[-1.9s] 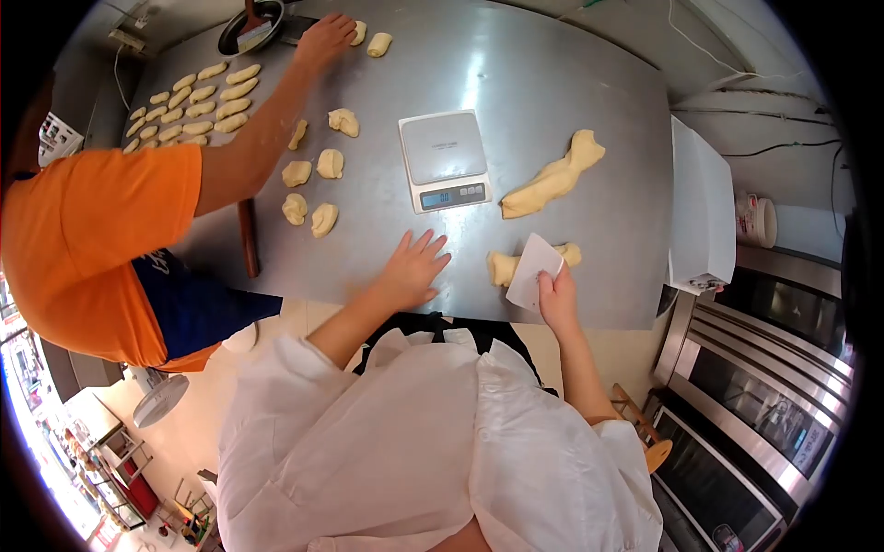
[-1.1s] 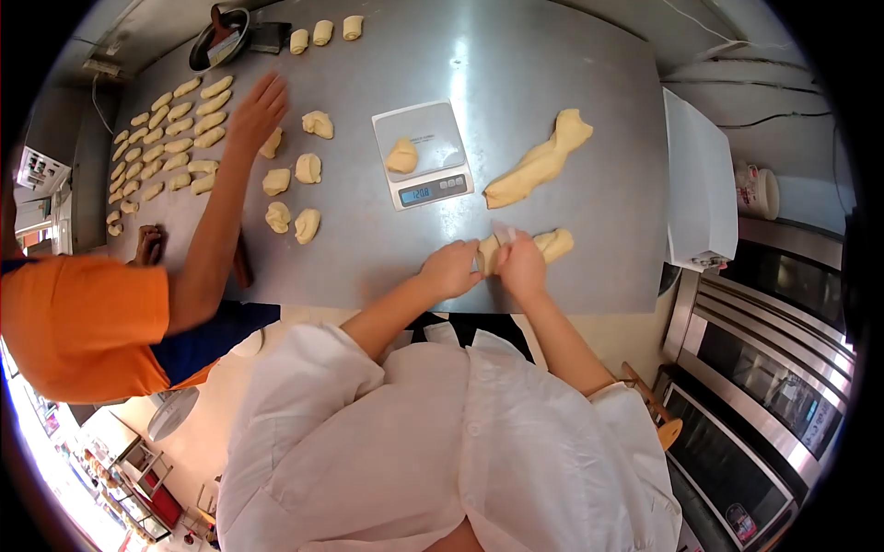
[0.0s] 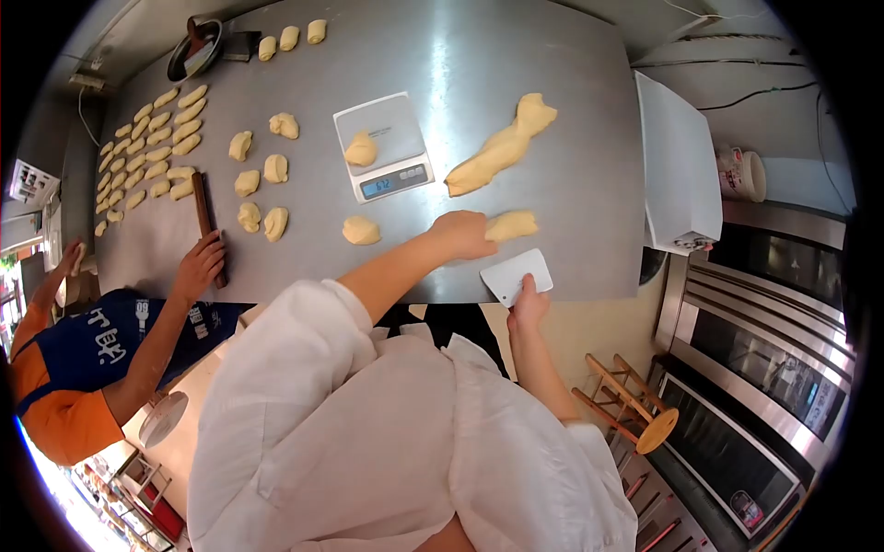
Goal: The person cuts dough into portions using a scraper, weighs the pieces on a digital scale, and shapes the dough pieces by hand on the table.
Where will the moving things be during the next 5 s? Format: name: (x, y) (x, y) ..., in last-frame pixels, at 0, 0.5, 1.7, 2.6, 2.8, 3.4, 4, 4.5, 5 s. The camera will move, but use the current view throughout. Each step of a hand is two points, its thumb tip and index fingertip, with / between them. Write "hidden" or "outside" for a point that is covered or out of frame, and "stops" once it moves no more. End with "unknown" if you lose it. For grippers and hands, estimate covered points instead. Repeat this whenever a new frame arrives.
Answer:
white plastic dough scraper: (517, 276) (569, 239) (338, 90) (304, 173) (349, 175) (429, 247) (464, 276) (434, 251) (471, 261)
short strip of dough: (504, 226) (461, 240) (461, 240) (461, 240) (461, 240) (461, 240) (456, 228) (457, 232) (410, 234)
small dough portion: (360, 149) (360, 149) (204, 256) stops
small dough portion: (360, 230) (360, 230) (360, 230) (360, 230) (360, 230) (353, 161) (371, 141) (371, 141) (368, 125)
left hand: (490, 252)/(477, 234) (427, 240)/(430, 204) (238, 258)/(208, 259) (243, 259)/(240, 260) (261, 255)/(254, 251) (355, 180)/(349, 146) (435, 257)/(428, 217) (403, 257)/(399, 242) (382, 130)/(369, 112)
right hand: (523, 271)/(522, 264) (579, 239)/(573, 237) (330, 79)/(339, 72) (299, 163)/(310, 162) (347, 167)/(354, 163) (438, 243)/(441, 235) (472, 263)/(464, 262) (436, 247)/(432, 234) (475, 260)/(478, 248)

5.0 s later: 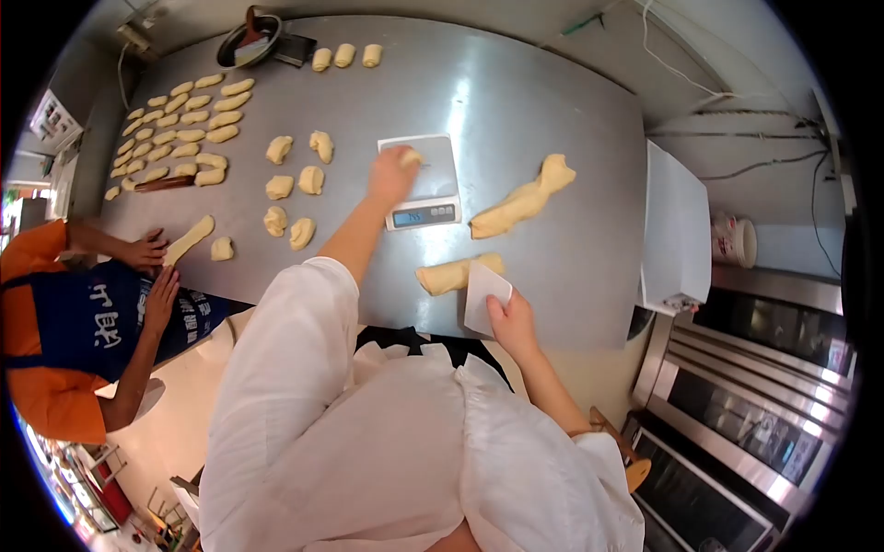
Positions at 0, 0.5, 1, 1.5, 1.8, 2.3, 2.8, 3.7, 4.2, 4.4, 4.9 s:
white plastic dough scraper: (486, 298) (425, 291) (404, 261) (459, 280) (435, 265) (442, 260) (460, 280) (400, 303) (402, 298) (413, 274) (442, 271)
small dough portion: (409, 157) (402, 283) (398, 284) (405, 162) (405, 162) (405, 162) (416, 159) (393, 308) (390, 302) (316, 271) (250, 258)
small dough portion: hidden hidden hidden hidden (425, 276) (383, 266) (355, 277) (355, 277) (355, 277) (355, 277) (382, 223)
left hand: (422, 164)/(412, 145) (404, 296)/(402, 274) (401, 296)/(395, 271) (435, 211)/(428, 176) (427, 290)/(428, 265) (392, 282)/(380, 251) (422, 175)/(414, 138) (397, 321)/(389, 293) (386, 317)/(377, 285) (313, 282)/(297, 263) (365, 291)/(370, 264)
right hand: (491, 297)/(493, 287) (428, 291)/(430, 278) (409, 269)/(410, 263) (463, 279)/(467, 271) (440, 277)/(441, 273) (449, 251)/(453, 245) (463, 276)/(468, 269) (414, 320)/(414, 313) (403, 293)/(404, 290) (420, 269)/(418, 266) (447, 268)/(449, 265)

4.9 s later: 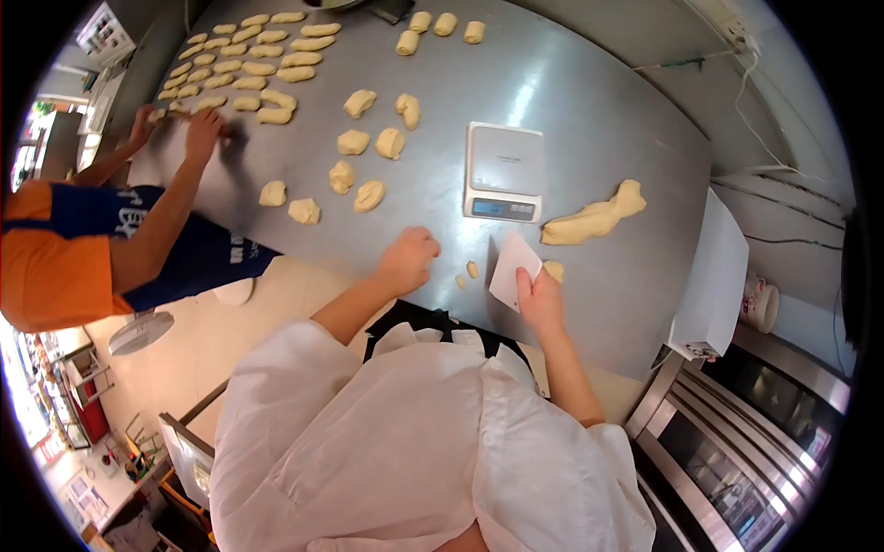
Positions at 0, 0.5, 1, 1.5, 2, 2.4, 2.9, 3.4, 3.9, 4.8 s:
white plastic dough scraper: (514, 270) (555, 280) (541, 267) (546, 274) (565, 282) (541, 283) (453, 264) (476, 263) (547, 293) (557, 284)
small dough portion: (463, 208) (508, 159) (506, 159) (506, 159) (512, 166) (477, 214) (437, 269) (445, 240) (410, 179) (410, 179)
left hand: (425, 271)/(437, 245) (507, 184)/(507, 146) (451, 292)/(466, 282) (481, 275)/(478, 271) (521, 176)/(531, 160) (498, 210)/(489, 200) (440, 282)/(439, 259) (449, 245)/(443, 217) (466, 270)/(484, 242) (512, 283)/(520, 265)
right hand: (521, 270)/(520, 266) (561, 284)/(560, 280) (549, 271)/(550, 266) (550, 281)/(554, 278) (573, 287)/(572, 280) (552, 284)/(553, 273) (458, 275)/(461, 265) (487, 258)/(484, 251) (559, 293)/(558, 286) (567, 285)/(567, 276)

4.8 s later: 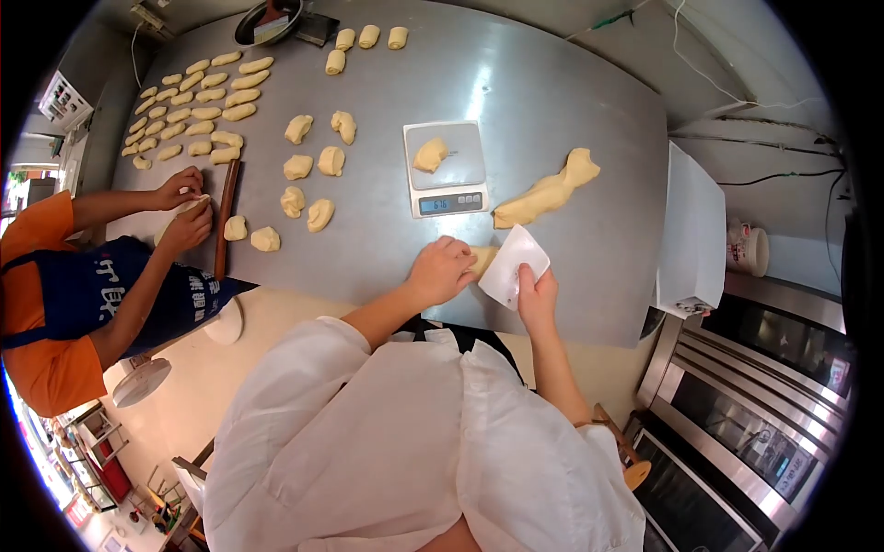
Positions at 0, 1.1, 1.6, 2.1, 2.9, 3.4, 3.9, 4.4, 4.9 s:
white plastic dough scraper: (514, 266) (483, 256) (479, 248) (526, 304) (500, 269) (455, 259) (500, 271) (459, 243) (461, 272)
small dough portion: hidden (469, 266) (457, 258) (435, 160) stops
small dough portion: hidden hidden hidden hidden hidden hidden hidden (452, 253) (403, 262)
left hand: (469, 273)/(473, 254) (465, 281)/(469, 246) (456, 277)/(452, 239) (472, 219)/(488, 189) (451, 265)/(449, 257) (438, 245)/(437, 238) (460, 248)/(461, 218) (456, 269)/(453, 246) (412, 272)/(406, 245)
right hand: (524, 265)/(524, 256) (485, 262)/(490, 255) (481, 240)/(487, 234) (539, 298)/(538, 292) (506, 269)/(504, 265) (459, 251)/(462, 241) (508, 272)/(508, 265) (463, 254)/(469, 247) (467, 267)/(469, 256)

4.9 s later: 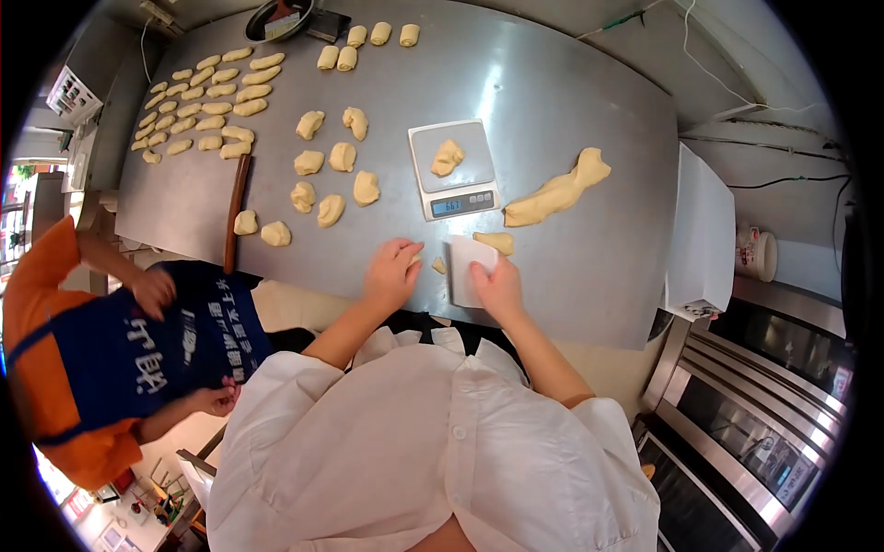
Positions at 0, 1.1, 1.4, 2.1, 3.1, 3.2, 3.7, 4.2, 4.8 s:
white plastic dough scraper: (471, 269) (527, 271) (525, 266) (502, 266) (521, 285) (537, 284) (512, 279) (447, 257) (493, 251)
short strip of dough: (493, 244) (493, 244) (493, 244) (493, 244) (480, 253) (473, 251) stops
small dough portion: (446, 157) (344, 143) (319, 142) (266, 177) stops
small dough portion: (413, 258) (383, 261) (376, 262) (383, 267) (441, 165) (441, 165) (433, 157) (432, 263) (445, 202)
left hand: (422, 268)/(417, 242) (453, 170)/(462, 154) (333, 136)/(325, 127) (384, 276)/(386, 261) (465, 273)/(475, 245) (464, 236)/(467, 203) (447, 172)/(439, 153) (432, 275)/(433, 251) (447, 214)/(439, 182)
right hand: (477, 264)/(479, 253) (536, 264)/(541, 257) (531, 263)/(537, 256) (506, 262)/(512, 255) (529, 277)/(530, 274) (547, 279)/(548, 273) (519, 278)/(520, 270) (453, 266)/(457, 257) (501, 244)/(501, 238)

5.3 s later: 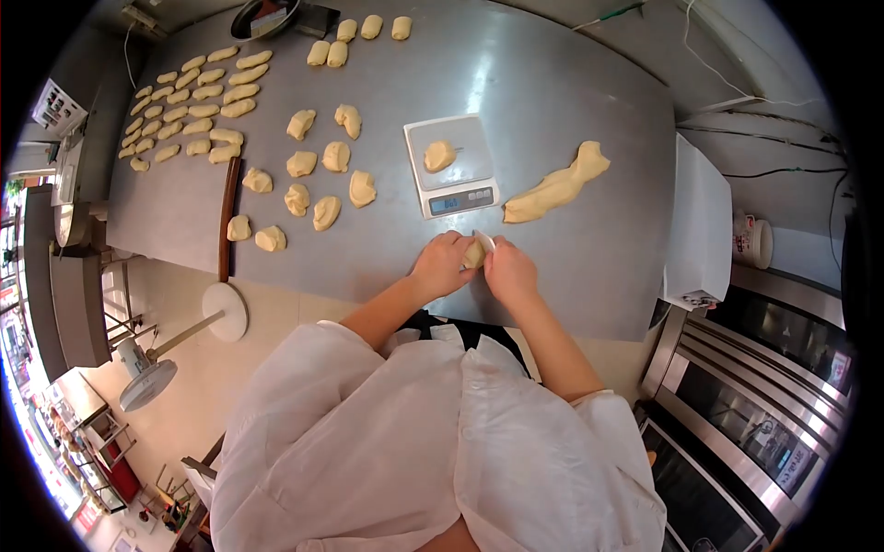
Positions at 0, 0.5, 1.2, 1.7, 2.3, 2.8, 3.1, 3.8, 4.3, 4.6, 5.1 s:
white plastic dough scraper: (485, 243) (475, 268) (509, 280) (428, 278) (519, 280) (511, 274) (518, 281) (517, 289) (506, 278) (471, 265) (535, 233)
short strip of dough: (479, 251) (482, 249) (485, 245) (485, 245) (485, 245) (485, 245) (485, 245) (485, 245) (485, 245) (462, 230) (442, 150)
small dough portion: (439, 156) (439, 156) (380, 175) (305, 258) stops
small dough portion: (472, 254) (411, 259) (435, 158) (435, 158) (435, 158) (435, 158) (435, 158) (437, 151) (360, 243) (353, 239) (353, 239)
tiny dough scrap: (441, 258) (441, 258) (441, 258) (441, 258) (441, 258) (433, 274) (424, 239) hidden hidden hidden hidden
left hand: (473, 272)/(474, 241) (425, 269)/(414, 237) (388, 182)/(371, 166) (388, 285)/(379, 245) (468, 250)/(481, 216) (430, 275)/(433, 266) (426, 245)/(422, 243) (446, 163)/(438, 131) (376, 249)/(369, 221) (472, 242)/(463, 219) (544, 215)/(549, 174)
right hand: (489, 253)/(495, 250) (480, 259)/(481, 251) (520, 272)/(521, 263) (428, 271)/(429, 262) (530, 274)/(527, 267) (520, 269)/(520, 262) (526, 276)/(526, 269) (528, 284)/(530, 276) (516, 271)/(516, 265) (485, 254)/(484, 247) (543, 227)/(542, 222)

